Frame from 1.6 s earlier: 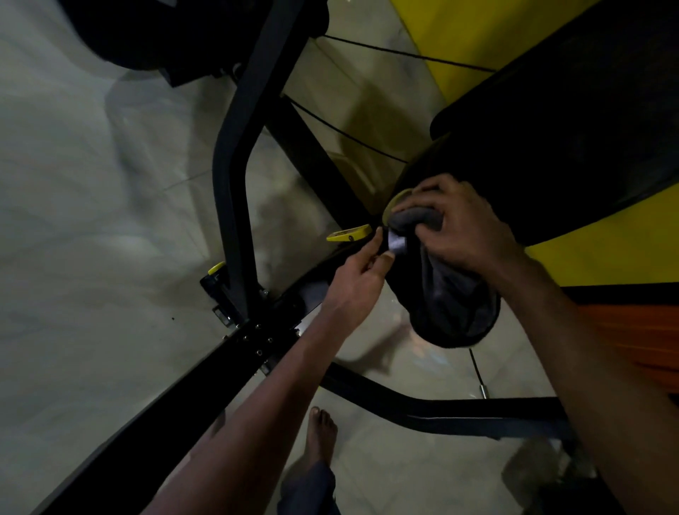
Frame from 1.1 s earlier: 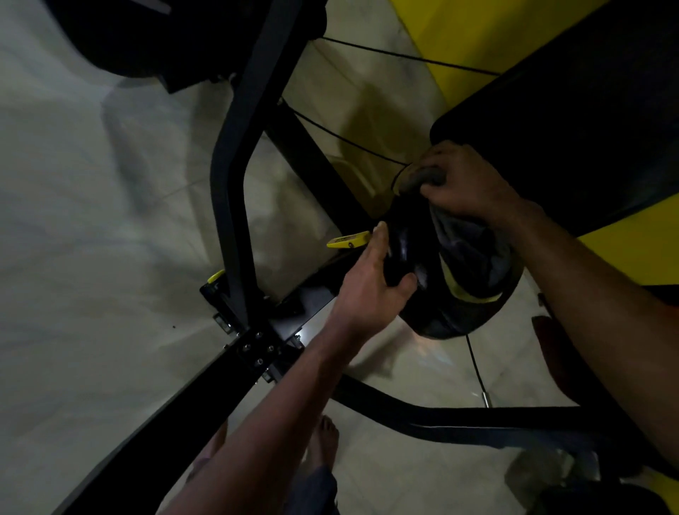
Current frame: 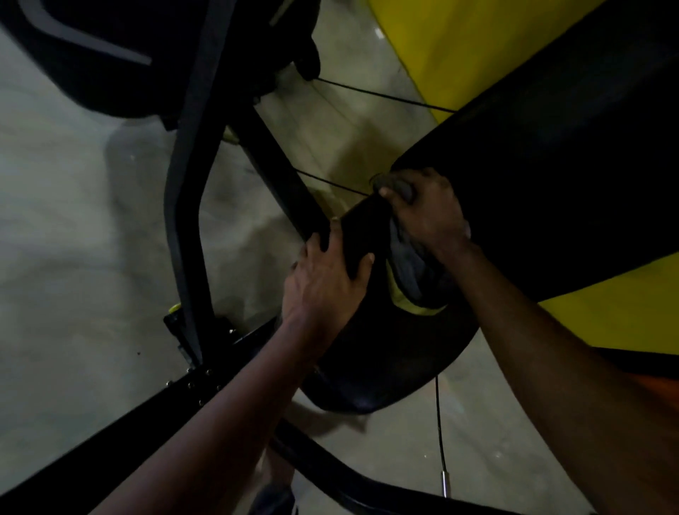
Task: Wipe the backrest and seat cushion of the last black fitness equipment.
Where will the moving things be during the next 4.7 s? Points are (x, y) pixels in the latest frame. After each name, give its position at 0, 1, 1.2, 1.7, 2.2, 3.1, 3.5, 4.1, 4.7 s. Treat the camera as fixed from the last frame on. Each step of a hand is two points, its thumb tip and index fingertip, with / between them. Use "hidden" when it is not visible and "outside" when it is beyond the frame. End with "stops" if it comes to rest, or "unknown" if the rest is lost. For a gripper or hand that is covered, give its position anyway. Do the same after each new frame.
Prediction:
grey cleaning cloth with yellow trim: (419, 255) (531, 167) (518, 165) (565, 142) (540, 145) outside outside outside outside
left hand: (373, 253)/(335, 215) (406, 222)/(383, 187) (408, 222)/(391, 194) (405, 224)/(388, 198) (416, 209)/(408, 172) (510, 141)/(491, 78) (594, 64)/(548, 38) (594, 61)/(543, 40) outside
right hand: (383, 187)/(389, 179) (528, 121)/(532, 75) (485, 140)/(490, 93) (562, 100)/(566, 49) (522, 111)/(504, 72) outside outside outside outside

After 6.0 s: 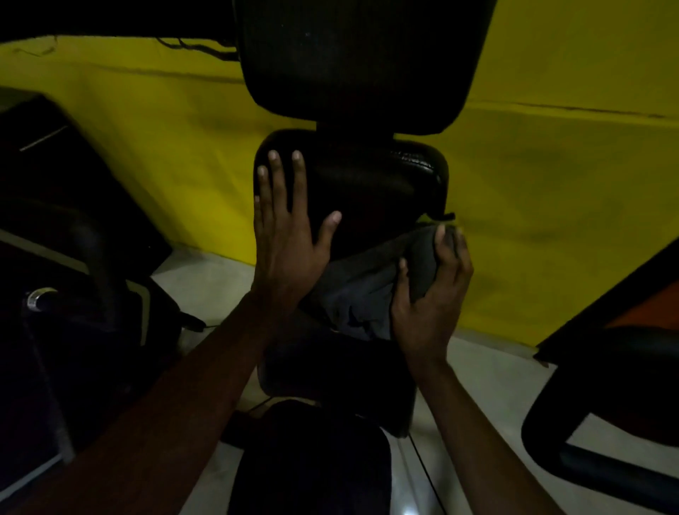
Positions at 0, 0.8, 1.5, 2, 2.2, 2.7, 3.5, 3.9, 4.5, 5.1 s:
grey cleaning cloth with yellow trim: (382, 287) (383, 357) (379, 416) (375, 445) (369, 450) (375, 415) (338, 385) (293, 380) (326, 364) (376, 206)
left hand: (334, 210)/(292, 161) (347, 298)/(355, 257) (342, 334)/(349, 288) (341, 343)/(347, 295) (326, 362)/(330, 314) (287, 436)/(276, 394) (309, 477)/(269, 422) (309, 475)/(267, 422) (307, 473)/(266, 422) (262, 263)/(223, 208)
right hand: (406, 258)/(442, 230) (411, 334)/(436, 316) (405, 397)/(422, 380) (395, 434)/(413, 423) (379, 450)/(388, 423) (368, 427)/(354, 391) (313, 396)/(310, 379) (292, 405)/(301, 403) (308, 375)/(297, 361) (365, 217)/(318, 153)

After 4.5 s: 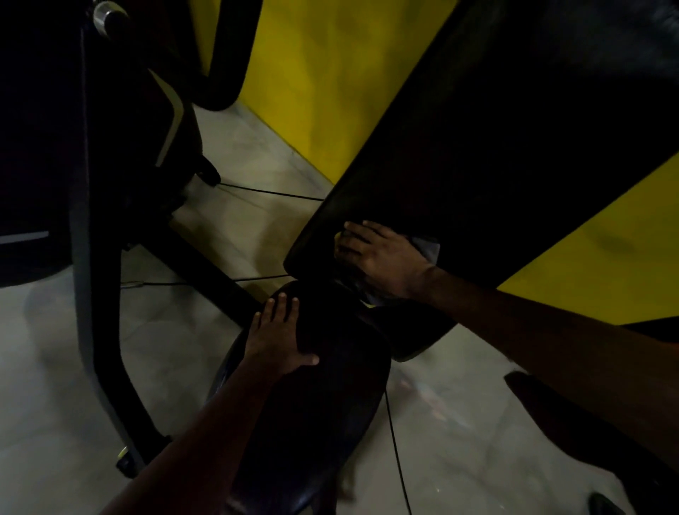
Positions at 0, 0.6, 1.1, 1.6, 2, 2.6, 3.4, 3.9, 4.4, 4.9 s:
grey cleaning cloth with yellow trim: (382, 265) (668, 87) outside outside outside outside outside outside outside outside
left hand: (319, 352)/(292, 292) (465, 96)/outside (580, 11)/outside (486, 158)/(462, 70) (473, 165)/(455, 77) (503, 55)/outside outside (544, 82)/outside (510, 108)/outside (535, 100)/outside
right hand: (361, 267)/(351, 249) (628, 98)/outside outside outside outside outside unknown

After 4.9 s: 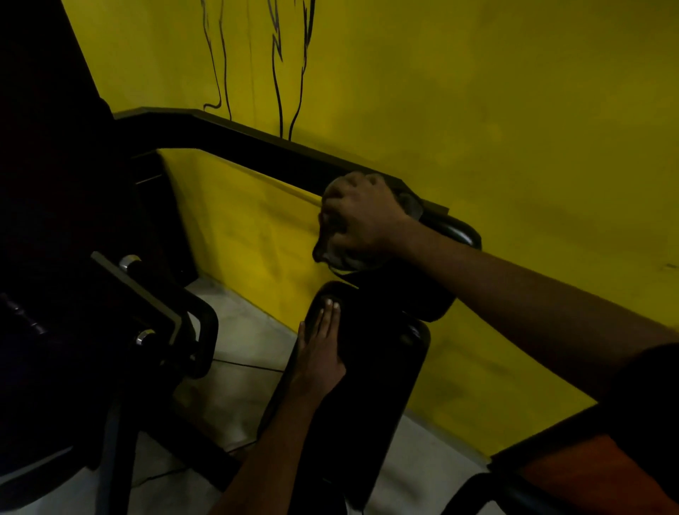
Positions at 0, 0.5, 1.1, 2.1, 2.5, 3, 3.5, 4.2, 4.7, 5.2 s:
grey cleaning cloth with yellow trim: (359, 225) (413, 244) (436, 264) (407, 336) (377, 299) (344, 277) (343, 265) (76, 364) hidden hidden
left hand: (346, 356)/(334, 305) (339, 232)/(344, 204) (350, 242)/(366, 193) (322, 315)/(317, 283) (315, 343)/(314, 302) (317, 357)/(310, 315) (287, 349)/(278, 310) outside unknown
right hand: (332, 235)/(329, 208) (410, 245)/(414, 209) (437, 272)/(472, 243) (388, 339)/(382, 311) (356, 302)/(343, 283) (312, 276)/(321, 264) (316, 269)/(310, 242) (32, 348)/(25, 302) unknown

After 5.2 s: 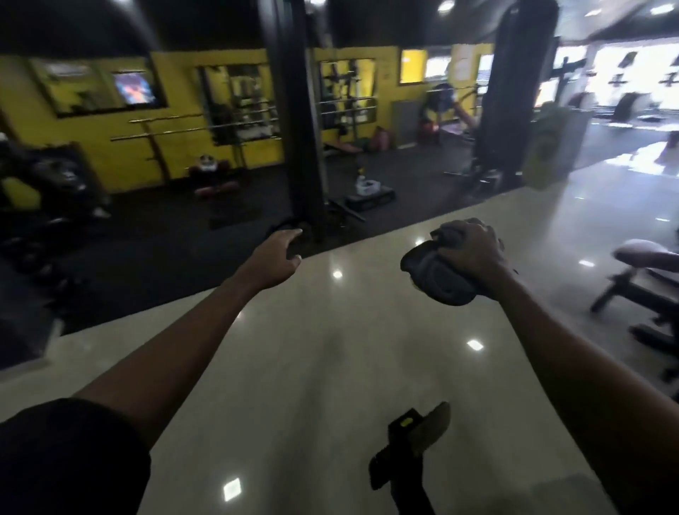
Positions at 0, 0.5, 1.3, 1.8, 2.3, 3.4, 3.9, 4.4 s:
grey cleaning cloth with yellow trim: (443, 268) (253, 262) (78, 236) (10, 209) outside outside outside outside
left hand: (298, 258)/(297, 231) (63, 299)/(55, 268) outside outside outside outside outside outside
right hand: (439, 251)/(436, 234) (232, 245)/(230, 226) (57, 220)/(51, 203) outside outside outside outside outside

